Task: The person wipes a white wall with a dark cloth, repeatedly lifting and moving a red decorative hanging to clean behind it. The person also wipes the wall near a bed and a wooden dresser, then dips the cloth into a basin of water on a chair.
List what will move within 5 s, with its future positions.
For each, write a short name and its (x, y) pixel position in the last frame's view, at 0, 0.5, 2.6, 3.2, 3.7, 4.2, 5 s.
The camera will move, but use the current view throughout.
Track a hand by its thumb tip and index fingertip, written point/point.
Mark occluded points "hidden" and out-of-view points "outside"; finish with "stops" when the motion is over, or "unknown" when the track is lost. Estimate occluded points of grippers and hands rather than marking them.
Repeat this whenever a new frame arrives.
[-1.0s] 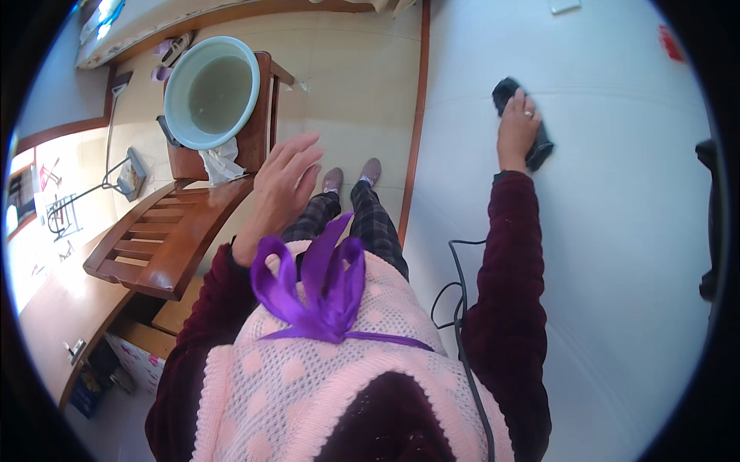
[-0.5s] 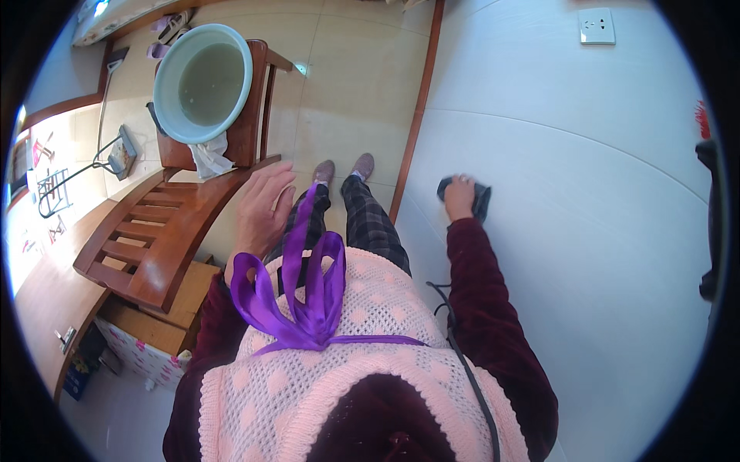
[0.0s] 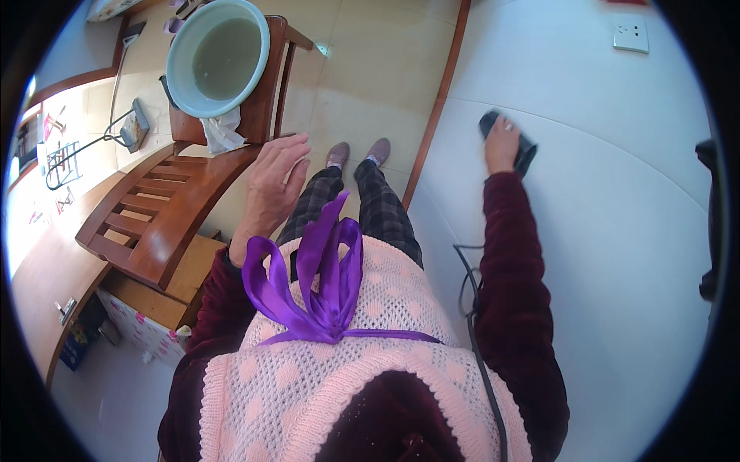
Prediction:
dark cleaning cloth: (509, 142) (504, 158) (368, 45) (247, 59) (257, 49) (216, 81) (216, 81)
left hand: (301, 163)/(306, 147) (313, 123)/(316, 108) (270, 131)/(266, 121) (243, 179)/(233, 173) (250, 220)/(242, 218) (214, 284)/(208, 282) (134, 273)/(129, 271)
right hand: (496, 135)/(500, 126) (488, 152)/(490, 153) (372, 50)/(360, 35) (245, 51)/(233, 53) (246, 52)/(241, 55) (153, 118)/(154, 110) (92, 246)/(84, 221)

